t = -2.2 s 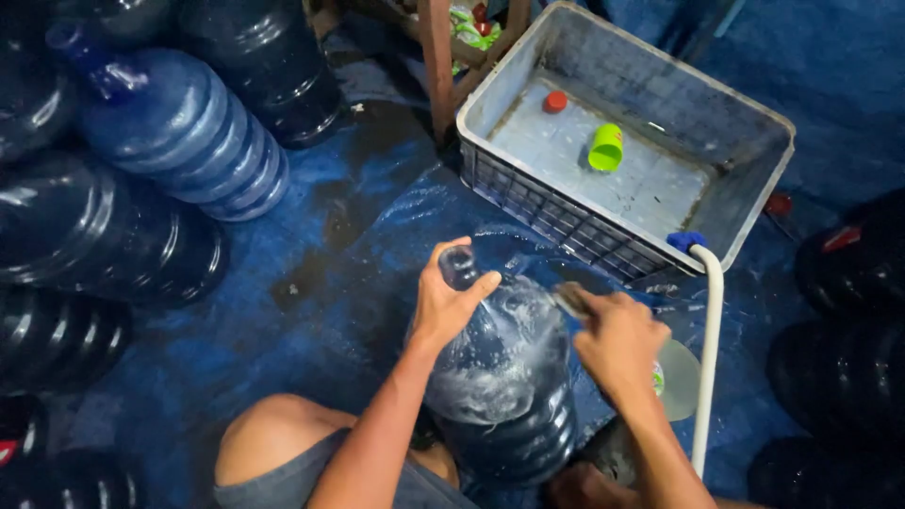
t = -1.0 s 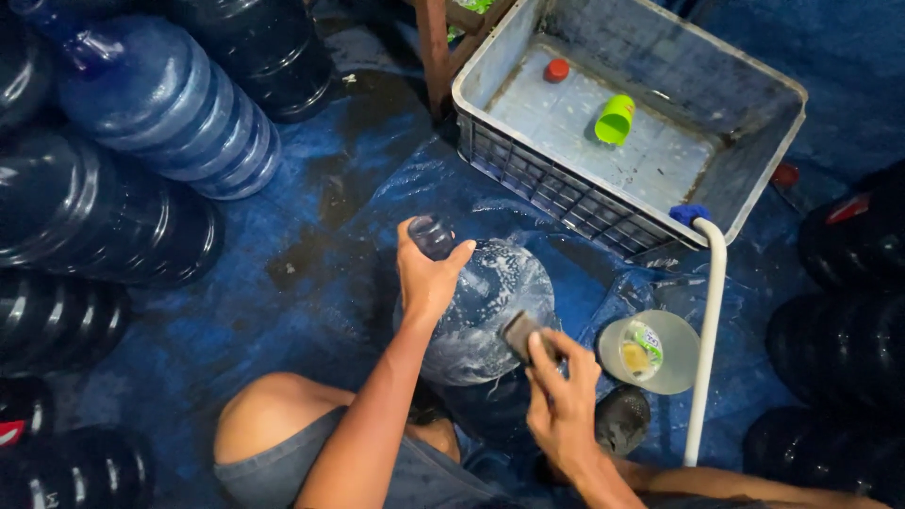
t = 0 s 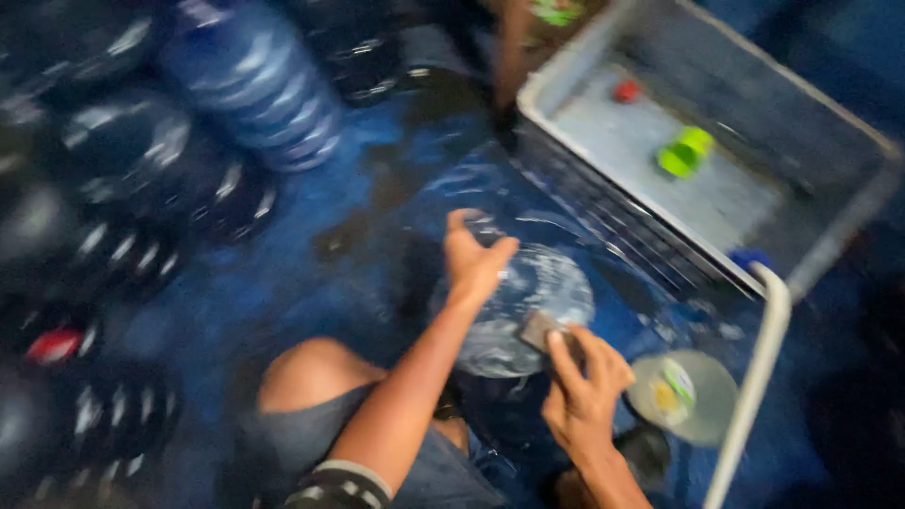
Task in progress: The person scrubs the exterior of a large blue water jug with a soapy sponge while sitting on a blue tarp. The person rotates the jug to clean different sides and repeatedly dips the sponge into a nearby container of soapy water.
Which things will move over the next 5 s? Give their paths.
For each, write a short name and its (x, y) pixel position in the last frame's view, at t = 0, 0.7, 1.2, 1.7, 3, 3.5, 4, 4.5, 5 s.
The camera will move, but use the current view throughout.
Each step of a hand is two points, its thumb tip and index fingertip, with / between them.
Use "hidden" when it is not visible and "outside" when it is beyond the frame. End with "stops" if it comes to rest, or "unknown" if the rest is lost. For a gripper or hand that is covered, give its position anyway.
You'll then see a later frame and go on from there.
large blue water jug with red label: (515, 328) (494, 332) (490, 321) (493, 318) (504, 334) (512, 341) (501, 331) stops
small brown scrubbing sponge: (542, 332) (550, 308) (505, 311) (509, 343) (548, 347) (571, 303) (538, 319) (535, 365) (533, 356)
left hand: (509, 241)/(482, 216) (483, 234)/(462, 218) (483, 237)/(465, 221) (481, 234)/(460, 215) (486, 239)/(470, 229) (495, 257)/(489, 245) (488, 258)/(483, 244) (492, 257)/(484, 241) (494, 255)/(486, 240)
right hand: (567, 372)/(553, 339) (556, 333)/(558, 308) (528, 365)/(511, 308) (520, 375)/(513, 344) (573, 380)/(551, 352) (599, 344)/(577, 302) (564, 355)/(544, 323) (555, 384)/(536, 368) (555, 406)/(541, 357)

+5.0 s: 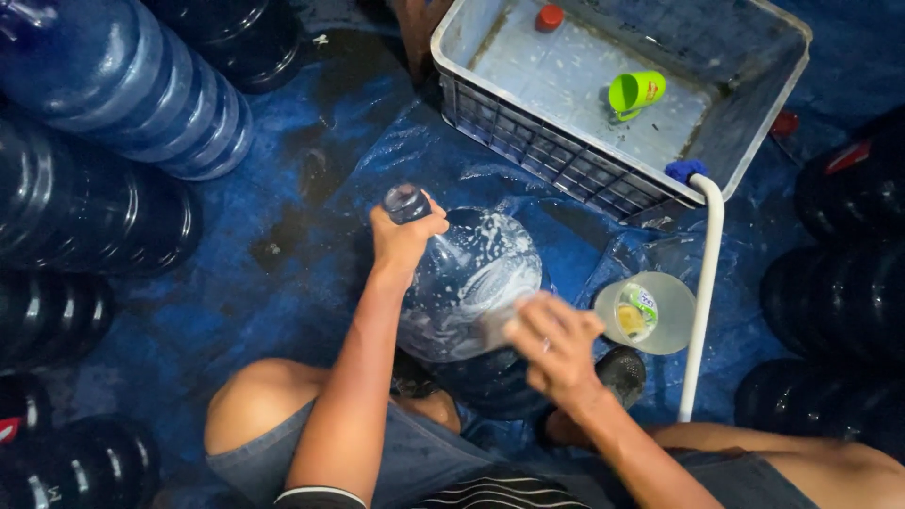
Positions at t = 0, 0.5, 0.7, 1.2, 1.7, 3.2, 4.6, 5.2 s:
large blue water jug with red label: (470, 303) (482, 312) (482, 298) (491, 303) (505, 310) (472, 286) (464, 283) (453, 277)
small brown scrubbing sponge: (499, 327) (530, 260) (475, 320) (540, 283) (496, 224) (653, 262) (560, 282) (544, 295)
left hand: (449, 226)/(438, 212) (463, 234)/(461, 223) (467, 237)/(464, 226) (489, 277)/(487, 260) (505, 285)/(498, 253) (414, 201)/(391, 188) (393, 215)/(362, 212) (378, 209)/(332, 201)
right hand: (526, 375)/(508, 327) (550, 285)/(539, 257) (504, 337)/(481, 319) (560, 309)/(545, 289) (507, 243)/(498, 229) (644, 275)/(662, 266) (560, 298)/(564, 266) (541, 316)/(553, 282)

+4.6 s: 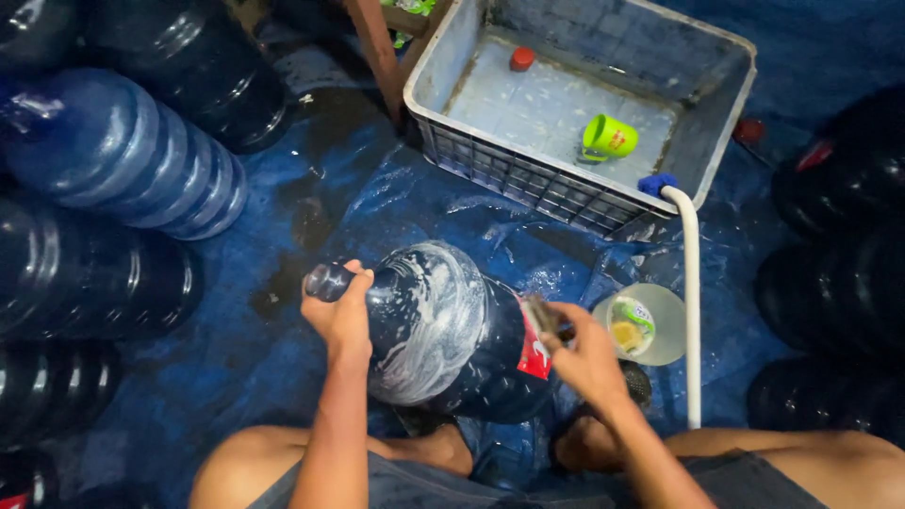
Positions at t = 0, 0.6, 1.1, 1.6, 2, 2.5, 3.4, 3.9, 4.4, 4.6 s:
large blue water jug with red label: (450, 331) (440, 325) (435, 324) (435, 320) (435, 320) (437, 318) (436, 317) (444, 321) stops
small brown scrubbing sponge: (544, 320) (531, 334) (500, 346) (483, 349) (492, 333) (481, 322) (497, 328) (491, 337) (501, 299) (495, 319)
left hand: (374, 271)/(345, 271) (361, 266)/(317, 263) (352, 267)/(326, 262) (345, 265)/(310, 265) (352, 263)/(307, 269) (358, 263)/(313, 265) (358, 261)/(319, 263) (372, 259)/(329, 256) (381, 259)/(341, 254) (376, 260)/(337, 254)
right hand: (546, 336)/(547, 304) (530, 356)/(538, 320) (506, 371)/(501, 339) (497, 369)/(483, 339) (501, 361)/(493, 333) (501, 346)/(484, 321) (520, 362)/(501, 332) (484, 365)/(492, 331) (495, 309)/(504, 297) (482, 331)/(498, 327)

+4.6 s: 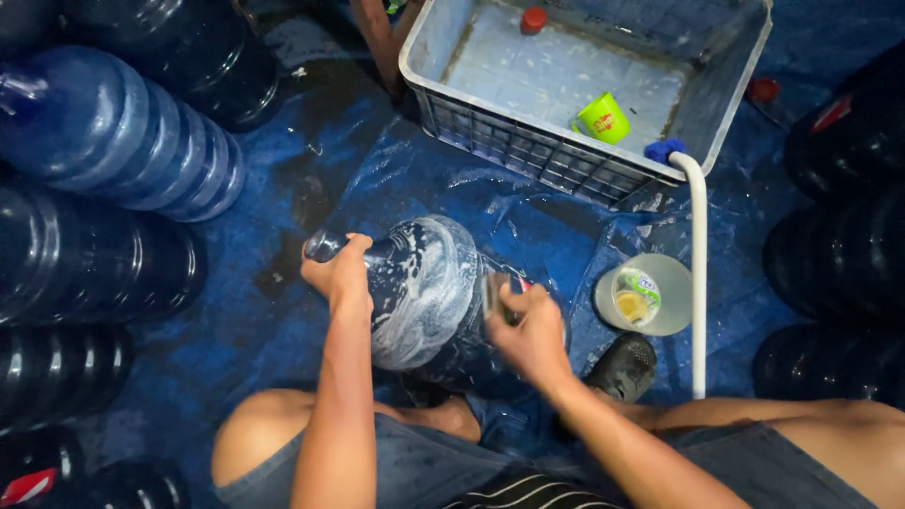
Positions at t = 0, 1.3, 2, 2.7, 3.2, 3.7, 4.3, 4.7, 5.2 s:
large blue water jug with red label: (444, 300) (446, 297) (446, 311) (464, 292) (464, 282) (464, 279) (452, 289) (457, 295) (461, 291)
small brown scrubbing sponge: (496, 294) (481, 292) (606, 277) (626, 297) (560, 276) (549, 284) (566, 291) (539, 299) (518, 279)
left hand: (375, 239)/(336, 234) (367, 243)/(325, 247) (371, 251)/(323, 253) (388, 260)/(349, 235) (386, 239)/(353, 237) (381, 241)/(349, 241) (366, 250)/(334, 251) (383, 243)/(344, 243) (387, 240)/(351, 241)
right hand: (484, 307)/(500, 302) (470, 306)/(486, 301) (603, 289)/(615, 267) (619, 310)/(634, 308) (557, 288)/(569, 266) (539, 300)/(556, 277) (563, 304)/(575, 280) (538, 316)/(543, 288) (516, 302)/(516, 272)

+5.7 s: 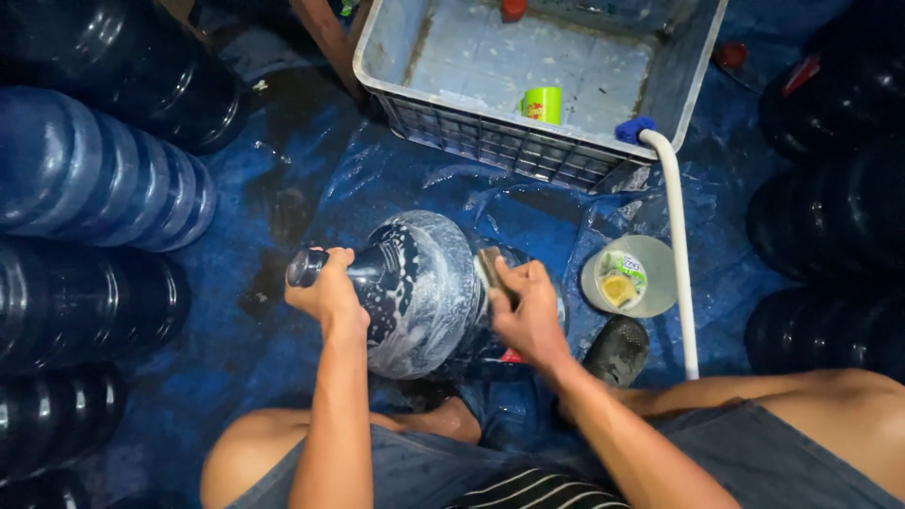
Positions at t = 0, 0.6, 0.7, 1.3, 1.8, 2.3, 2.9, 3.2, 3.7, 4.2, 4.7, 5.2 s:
large blue water jug with red label: (436, 296) (432, 293) (428, 290) (431, 288) (419, 290) (420, 285) (430, 289) (427, 290) (424, 294) (428, 295) (423, 303) (428, 305)
small brown scrubbing sponge: (493, 271) (515, 298) (518, 316) (484, 296) (499, 293) (517, 317) (461, 324) (532, 311) (523, 311) (509, 313) (510, 324) (546, 316)
left hand: (357, 249)/(313, 257) (340, 239)/(290, 267) (334, 237)/(281, 274) (331, 240)/(276, 288) (309, 259)/(276, 272) (305, 255)/(270, 282) (324, 247)/(274, 295) (318, 250)/(270, 301) (321, 247)/(267, 293) (331, 245)/(275, 286) (324, 256)/(273, 290) (338, 260)/(295, 268)
right hand: (493, 292)/(495, 260) (509, 316)/(517, 291) (509, 333)/(519, 306) (479, 322)/(485, 292) (501, 318)/(501, 285) (522, 341)/(518, 308) (476, 357)/(461, 324) (532, 335)/(535, 307) (512, 328)/(523, 325) (502, 337)/(510, 309) (502, 346)/(514, 319) (537, 336)/(552, 314)

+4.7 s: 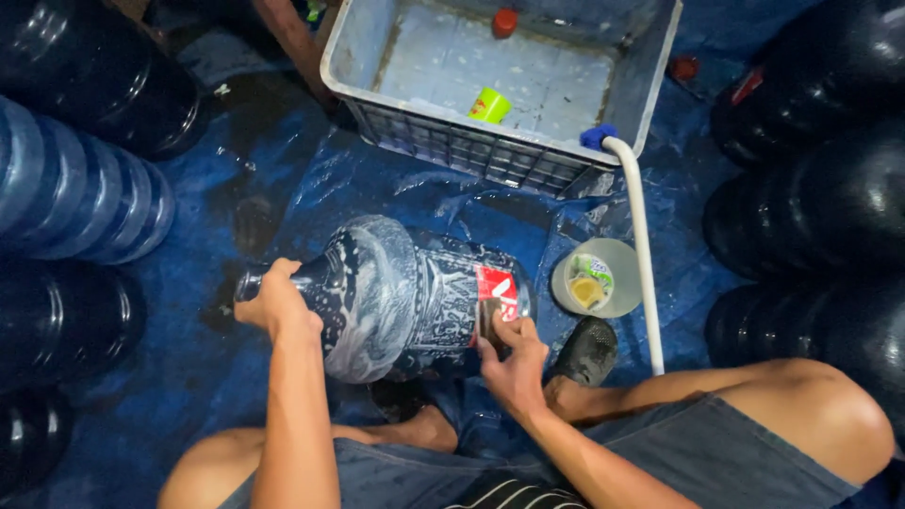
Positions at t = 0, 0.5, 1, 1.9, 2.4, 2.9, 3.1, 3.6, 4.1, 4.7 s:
large blue water jug with red label: (403, 301) (409, 302) (414, 299) (418, 298) (415, 293) (421, 292) (414, 298) (408, 284) (416, 296) (423, 294)
small brown scrubbing sponge: (489, 320) (524, 311) (455, 319) (459, 247) (481, 307) (588, 272) (583, 279) (512, 274) (469, 267) (472, 248)
left hand: (301, 255)/(248, 291) (317, 257)/(272, 267) (307, 257)/(269, 266) (335, 253)/(296, 255) (317, 250)/(266, 284) (335, 273)/(298, 258) (333, 295)/(300, 265) (316, 249)/(278, 254) (339, 258)/(306, 252) (345, 247)/(316, 244)
right hand: (482, 342)/(493, 314) (515, 331)/(529, 309) (442, 345)/(454, 316) (463, 259)/(470, 242) (483, 333)/(482, 311) (594, 279)/(606, 275) (592, 280)/(595, 284) (508, 301)/(526, 267) (460, 275)/(479, 266) (476, 265)/(480, 244)

